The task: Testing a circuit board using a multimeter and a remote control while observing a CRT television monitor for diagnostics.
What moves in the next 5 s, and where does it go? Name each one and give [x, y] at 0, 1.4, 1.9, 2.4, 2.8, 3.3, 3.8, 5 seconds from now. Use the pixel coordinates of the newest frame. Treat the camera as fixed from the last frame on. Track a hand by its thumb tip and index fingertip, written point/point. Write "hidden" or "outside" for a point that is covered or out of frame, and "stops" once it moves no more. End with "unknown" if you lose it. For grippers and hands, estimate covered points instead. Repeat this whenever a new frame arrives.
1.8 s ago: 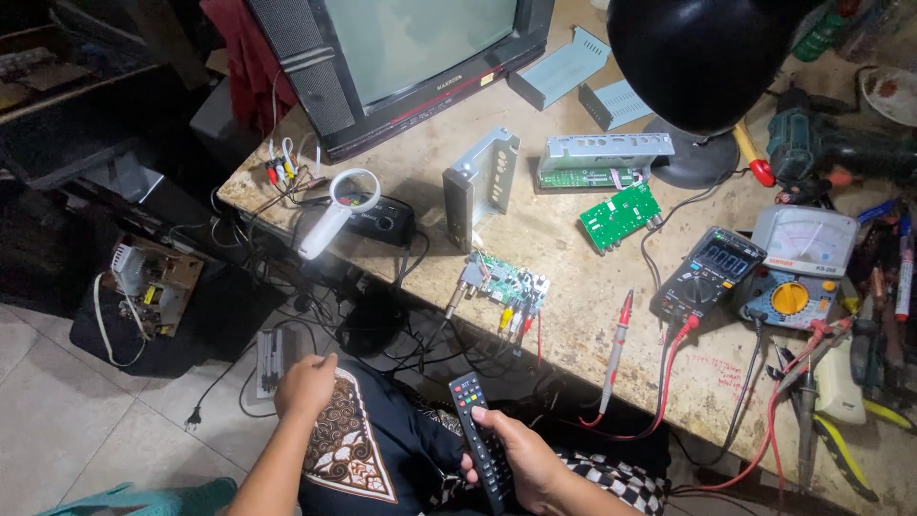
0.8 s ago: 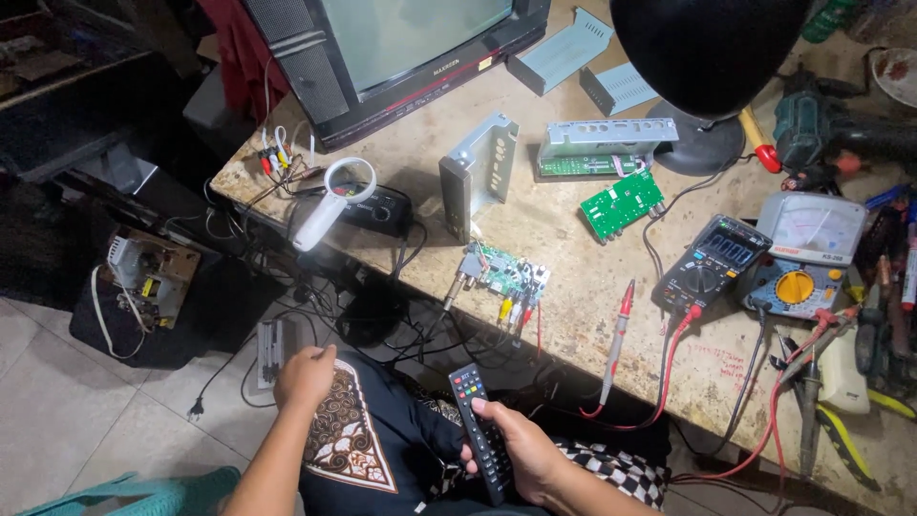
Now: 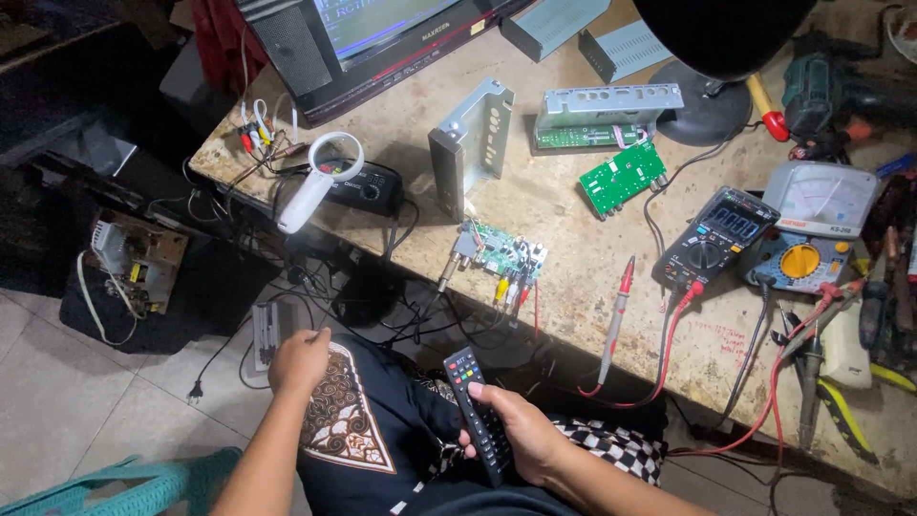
black remote control: [477, 413] [730, 356] stops
red and grey multimeter probe: [616, 318] [616, 318] [616, 318] [616, 318] [588, 320] [643, 310] [636, 316] [636, 316]
right hand: [470, 388]/[469, 410] [900, 394]/outside [826, 407]/[845, 386] [727, 414]/[747, 382] [610, 357]/[615, 342] [628, 363]/[640, 342] [807, 377]/[808, 371] [782, 384]/[775, 363]

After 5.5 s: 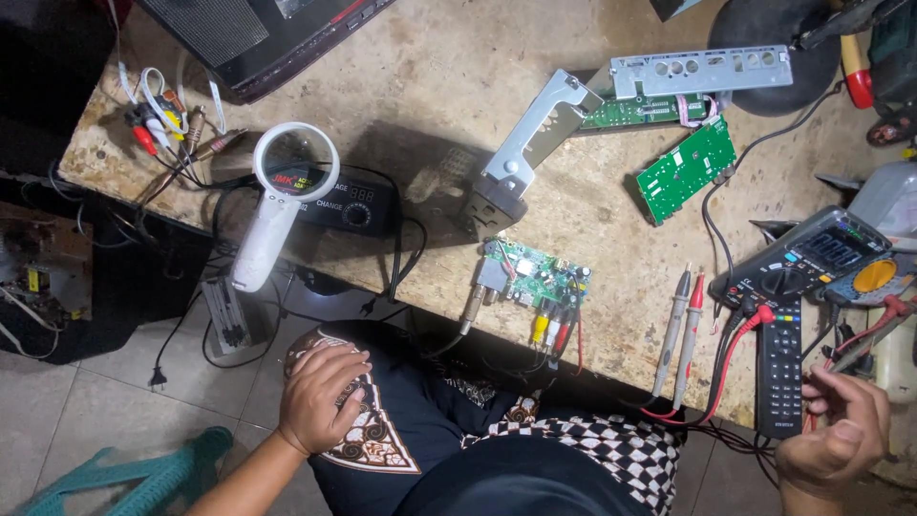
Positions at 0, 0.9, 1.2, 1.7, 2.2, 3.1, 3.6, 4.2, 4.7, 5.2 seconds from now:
right hand: [852, 436]/[821, 373] [858, 450]/[808, 381] [857, 440]/[804, 381] [856, 434]/[802, 379] [833, 413]/[806, 372] [862, 414]/[818, 378] [834, 401]/[802, 373] [825, 400]/[804, 370] [819, 396]/[800, 370] [848, 419]/[811, 384]

